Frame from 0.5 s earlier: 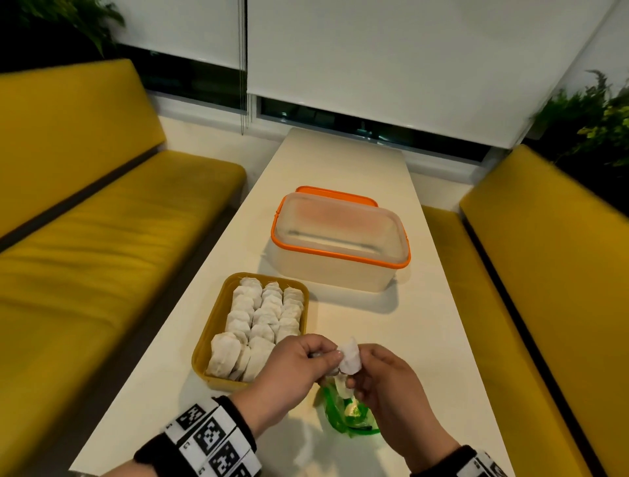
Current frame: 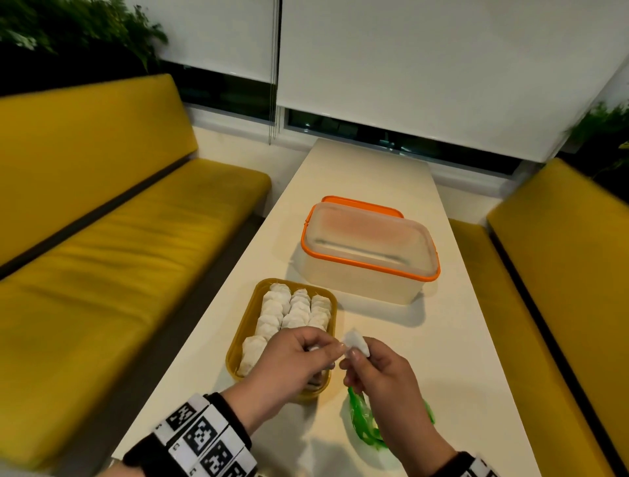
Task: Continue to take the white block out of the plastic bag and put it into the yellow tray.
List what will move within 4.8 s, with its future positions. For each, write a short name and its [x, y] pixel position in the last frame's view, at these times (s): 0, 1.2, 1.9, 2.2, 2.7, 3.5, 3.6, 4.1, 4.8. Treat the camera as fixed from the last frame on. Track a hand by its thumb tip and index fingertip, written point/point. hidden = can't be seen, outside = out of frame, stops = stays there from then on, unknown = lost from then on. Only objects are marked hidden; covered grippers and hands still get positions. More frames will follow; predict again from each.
clear plastic bag with green rim: [368, 423] [368, 423] [368, 423] [368, 423] [378, 424] [426, 430] [440, 428] [442, 407] [400, 414]
white block: [356, 343] [320, 343] [262, 349] [278, 329] hidden hidden hidden hidden hidden
left hand: [343, 341]/[344, 348] [323, 343]/[317, 348] [264, 357]/[279, 338] [284, 325]/[284, 324] [290, 363]/[297, 358] [367, 393]/[381, 384] [377, 385]/[395, 390] [407, 405]/[413, 362] [380, 415]/[389, 364]
right hand: [352, 352]/[341, 360] [321, 355]/[321, 342] [317, 363]/[301, 341] [301, 368]/[305, 366] [377, 391]/[370, 388] [436, 433]/[424, 418] [449, 441]/[436, 426] [442, 413]/[437, 400] [403, 400]/[387, 386]

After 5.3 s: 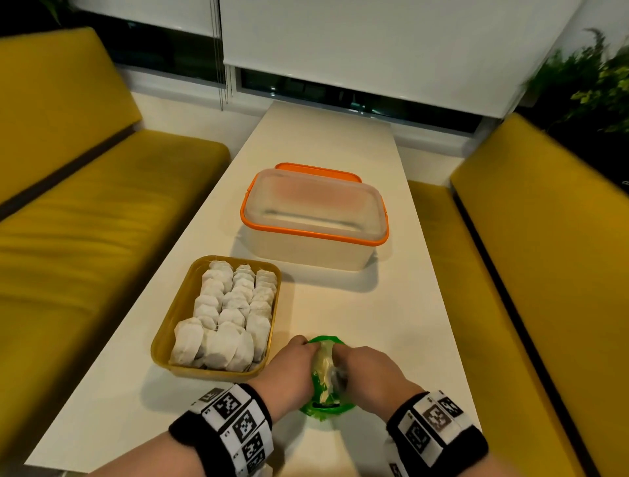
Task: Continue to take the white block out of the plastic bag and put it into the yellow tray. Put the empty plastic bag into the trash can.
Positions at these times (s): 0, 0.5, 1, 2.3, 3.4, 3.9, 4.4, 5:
clear plastic bag with green rim: [325, 380] [341, 372] [337, 390] hidden [332, 374] [372, 346] [376, 299] [351, 338]
white block: [337, 377] [394, 366] [370, 349] [135, 315] hidden hidden hidden hidden
left hand: [311, 376]/[324, 345] [316, 370]/[328, 336] [361, 339]/[364, 337] [131, 305]/[131, 308] [239, 312]/[251, 294] [320, 317]/[330, 316] [387, 297]/[381, 299] [352, 327]/[361, 262]
right hand: [339, 374]/[335, 361] [395, 381]/[383, 367] [372, 365]/[364, 341] [185, 349]/[201, 314] [348, 381]/[364, 371] [416, 343]/[424, 344] [362, 344]/[355, 329] [365, 329]/[362, 331]

